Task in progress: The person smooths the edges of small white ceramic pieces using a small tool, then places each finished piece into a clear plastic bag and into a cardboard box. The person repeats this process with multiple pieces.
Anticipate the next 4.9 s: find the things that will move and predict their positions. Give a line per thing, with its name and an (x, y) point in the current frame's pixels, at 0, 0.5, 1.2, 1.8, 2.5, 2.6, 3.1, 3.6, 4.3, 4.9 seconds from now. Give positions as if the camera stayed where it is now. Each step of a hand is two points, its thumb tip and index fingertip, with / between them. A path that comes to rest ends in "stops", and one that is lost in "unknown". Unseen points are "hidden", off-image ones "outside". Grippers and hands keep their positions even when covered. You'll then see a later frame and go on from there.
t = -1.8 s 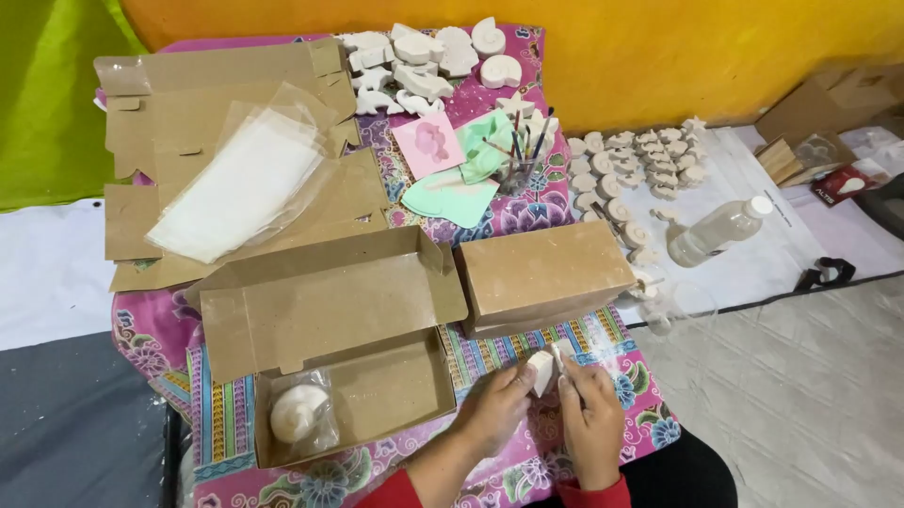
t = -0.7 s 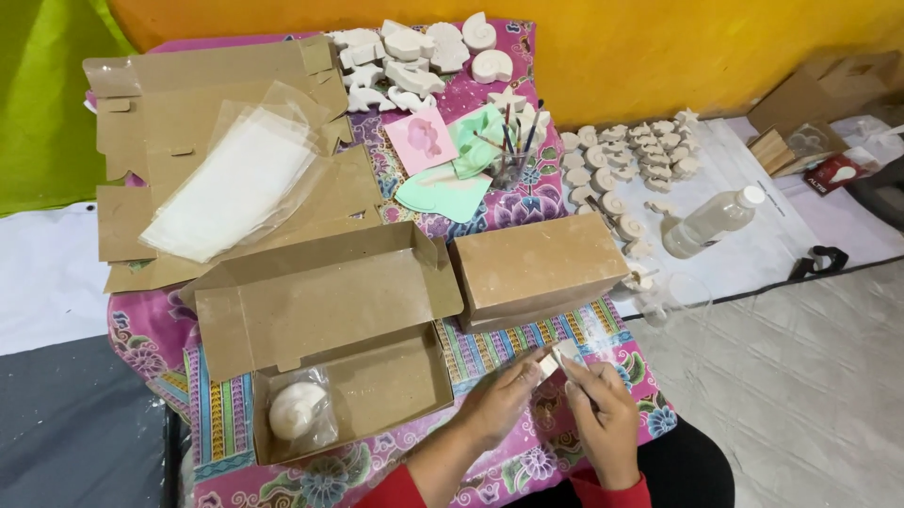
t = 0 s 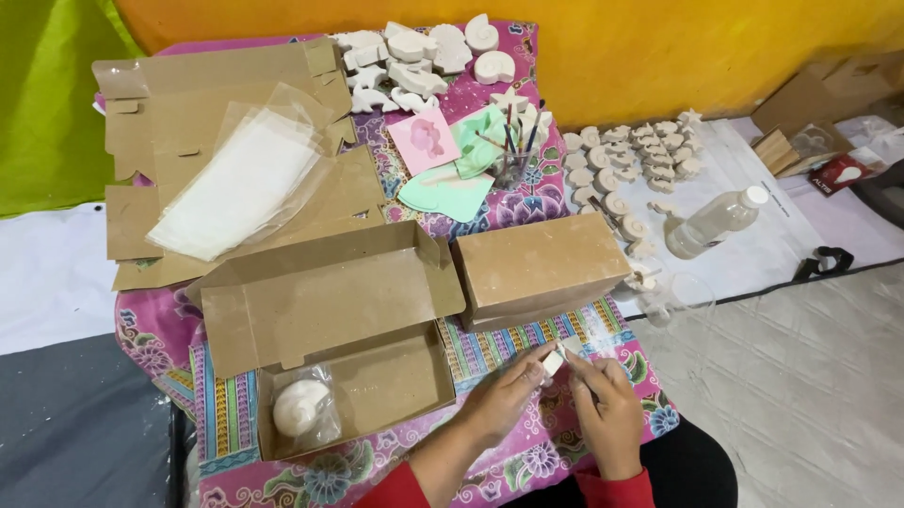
white shell-shaped ceramic piece: (552, 363) (544, 364) (548, 359) (540, 371) (528, 382) (529, 386) (534, 389) (538, 390) (525, 374) (521, 372)
small flat sanding tool: (564, 353) (558, 357) (557, 375) (556, 364) (543, 360) (546, 364) (548, 365) (550, 367) (563, 353) (532, 362)
left hand: (540, 360)/(557, 341) (539, 355)/(555, 345) (537, 359)/(551, 342) (529, 358)/(550, 343) (526, 351)/(545, 379) (523, 350)/(545, 377) (537, 353)/(554, 373) (544, 356)/(552, 360) (520, 344)/(540, 369) (516, 343)/(543, 369)
right hand: (576, 378)/(568, 354) (558, 387)/(561, 362) (560, 398)/(555, 376) (554, 391)/(557, 368) (547, 385)/(540, 362) (549, 388)/(543, 366) (555, 389)/(544, 368) (560, 389)/(545, 372) (570, 374)/(561, 351) (538, 392)/(535, 367)

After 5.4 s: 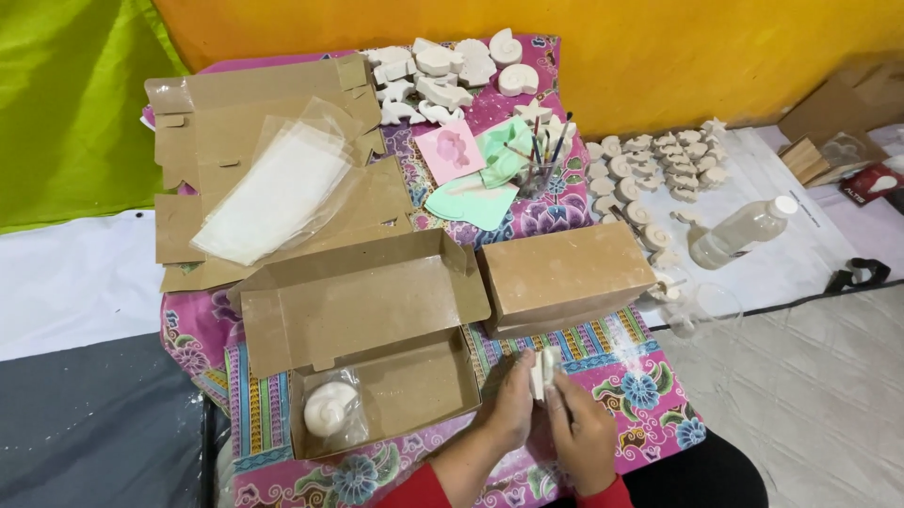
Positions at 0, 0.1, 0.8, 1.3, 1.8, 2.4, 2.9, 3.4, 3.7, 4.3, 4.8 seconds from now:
white shell-shaped ceramic piece: (538, 377) (546, 380) (539, 371) (548, 364) (544, 361) (549, 361) (548, 362) (551, 367) (548, 366) stops
small flat sanding tool: (551, 367) (567, 360) (556, 366) (576, 364) (570, 355) (583, 356) (570, 362) (572, 363) (568, 361) (551, 364) (568, 357)
left hand: (529, 351)/(552, 369) (527, 350)/(555, 373) (521, 349)/(552, 366) (533, 349)/(542, 348) (524, 347)/(536, 350) (527, 350)/(535, 352) (531, 351)/(534, 354) (534, 351)/(548, 346) (531, 349)/(548, 335) (541, 352)/(550, 338) (542, 357)/(539, 352)
right hand: (551, 394)/(553, 373) (570, 383)/(570, 363) (558, 392)/(556, 375) (570, 387)/(575, 371) (569, 376)/(572, 359) (580, 378)/(578, 366) (572, 387)/(575, 367) (580, 385)/(579, 364) (574, 382)/(571, 361) (554, 390)/(558, 371) (567, 381)/(570, 365)

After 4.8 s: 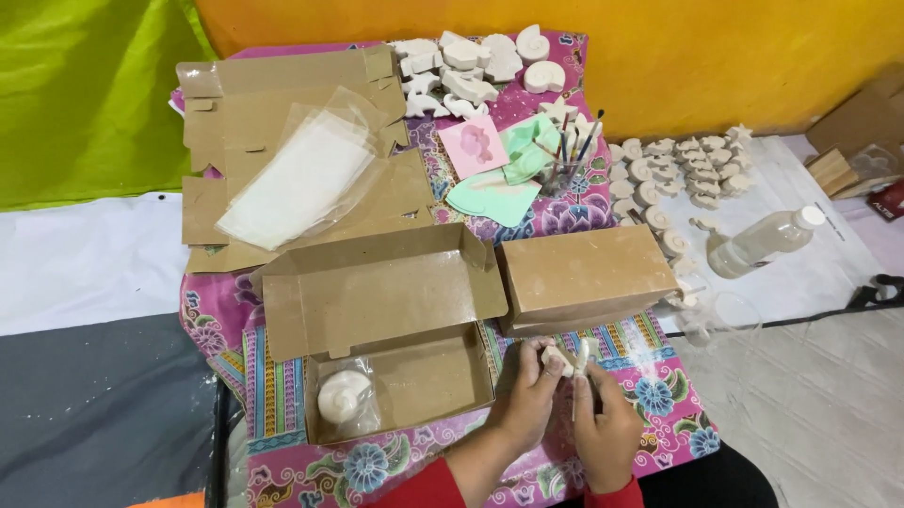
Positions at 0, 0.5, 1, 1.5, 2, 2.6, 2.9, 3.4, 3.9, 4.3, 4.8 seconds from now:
white shell-shaped ceramic piece: (557, 361) (558, 359) (551, 356) (556, 358) (542, 363) (540, 374) (545, 378) (548, 386) (553, 381) stops
small flat sanding tool: (582, 357) (591, 356) (585, 357) (607, 357) (561, 360) (554, 365) (556, 374) (556, 372) (559, 364) (563, 361) (566, 360)
left hand: (556, 356)/(552, 351) (543, 353)/(545, 342) (529, 346)/(542, 334) (536, 345)/(549, 336) (517, 339)/(548, 339) (528, 342)/(540, 347) (535, 345)/(546, 352) (545, 346)/(552, 351) (556, 353)/(559, 355) (555, 352)/(559, 354) (527, 339)/(564, 345)
right hand: (580, 382)/(583, 365) (589, 379)/(588, 365) (589, 383)/(586, 366) (604, 377)/(608, 364) (572, 388)/(572, 366) (570, 387)/(563, 370) (577, 399)/(569, 383) (574, 395)/(566, 380) (579, 385)/(571, 369) (586, 384)/(575, 369) (569, 392)/(562, 365)

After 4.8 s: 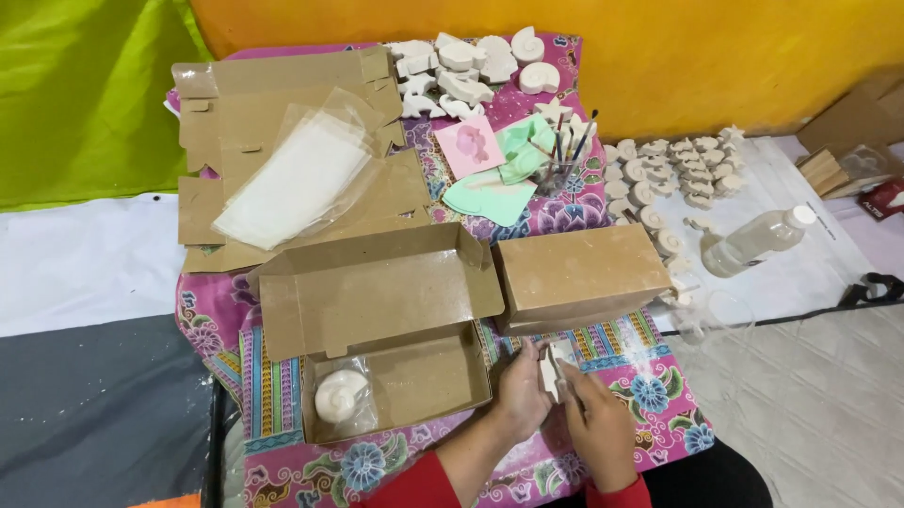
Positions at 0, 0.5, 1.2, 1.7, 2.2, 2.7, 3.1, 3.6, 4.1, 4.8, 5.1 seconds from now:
small flat sanding tool: (562, 358) (545, 371) (548, 368) (565, 358) (551, 358) (568, 356) (577, 364) (550, 373) (584, 361) (573, 368) (584, 361)
left hand: (523, 338)/(560, 344) (514, 337)/(563, 353) (507, 337)/(556, 344) (511, 337)/(550, 346) (510, 338)/(568, 342) (517, 340)/(552, 348) (520, 341)/(555, 350) (511, 337)/(556, 350) (566, 375)/(561, 354) (567, 384)/(562, 361) (570, 376)/(555, 362)
right hand: (565, 390)/(558, 363) (551, 404)/(543, 377) (556, 403)/(549, 382) (566, 389)/(564, 368) (558, 393)/(556, 366) (568, 389)/(569, 364) (580, 395)/(580, 370) (554, 409)/(551, 385) (597, 382)/(588, 366) (588, 395)/(586, 371) (591, 386)/(592, 365)

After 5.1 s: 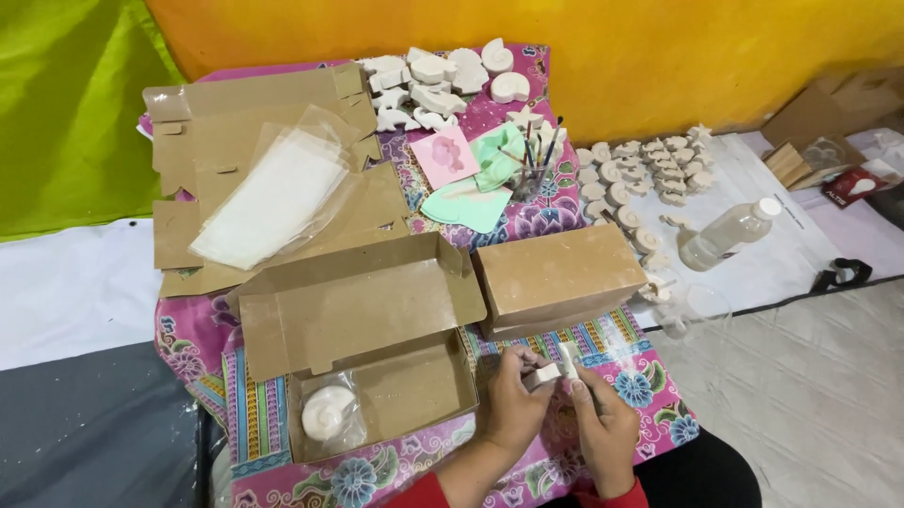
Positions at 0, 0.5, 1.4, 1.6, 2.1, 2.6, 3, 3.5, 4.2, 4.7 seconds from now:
small flat sanding tool: (568, 361) (554, 365) (552, 369) (564, 362) (556, 364) (550, 360) (543, 368) (551, 364) (574, 362) (580, 357)
left hand: (555, 377)/(540, 363) (544, 382)/(542, 365) (545, 391)/(545, 383) (555, 393)/(541, 386) (549, 401)/(542, 387) (546, 391)/(538, 381) (538, 390)/(533, 381) (537, 385)/(533, 378) (550, 381)/(541, 363) (545, 370)/(537, 355)
right hand: (576, 385)/(576, 365) (564, 392)/(562, 371) (560, 392)/(557, 372) (574, 381)/(567, 371) (565, 384)/(558, 372) (561, 379)/(554, 365) (551, 389)/(548, 372) (562, 384)/(556, 372) (581, 382)/(577, 370) (587, 382)/(581, 364)

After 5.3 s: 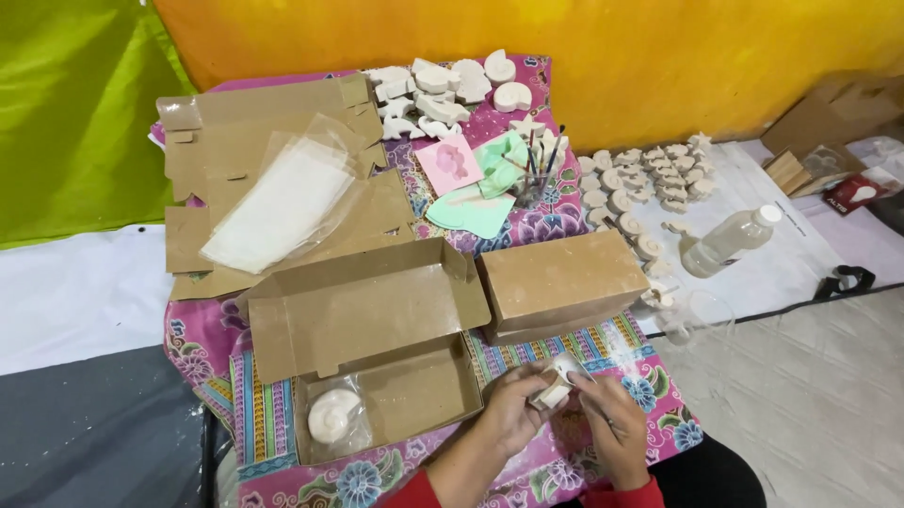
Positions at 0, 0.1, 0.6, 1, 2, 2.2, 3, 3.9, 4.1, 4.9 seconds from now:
white shell-shaped ceramic piece: (551, 391) (551, 391) (542, 370) (546, 374) (548, 372) (542, 370) hidden (576, 373) (547, 382) (558, 393)
small flat sanding tool: (566, 368) (565, 365) (588, 364) (570, 365) (570, 363) (585, 371) hidden hidden hidden hidden
left hand: (552, 381)/(550, 365) (553, 380)/(551, 367) (534, 353)/(563, 362) (523, 353)/(564, 358) (530, 357)/(569, 360) (527, 362)/(560, 343) (548, 362)/(587, 364) (548, 364)/(572, 351) (519, 356)/(565, 343) (540, 362)/(571, 353)
right hand: (584, 399)/(578, 376) (582, 400)/(575, 376) (594, 401)/(593, 374) (574, 399)/(574, 371) (573, 397)/(572, 373) (585, 398)/(587, 383) (553, 376)/(566, 324) (585, 370)/(598, 342) (584, 368)/(586, 335) (624, 341)/(646, 311)

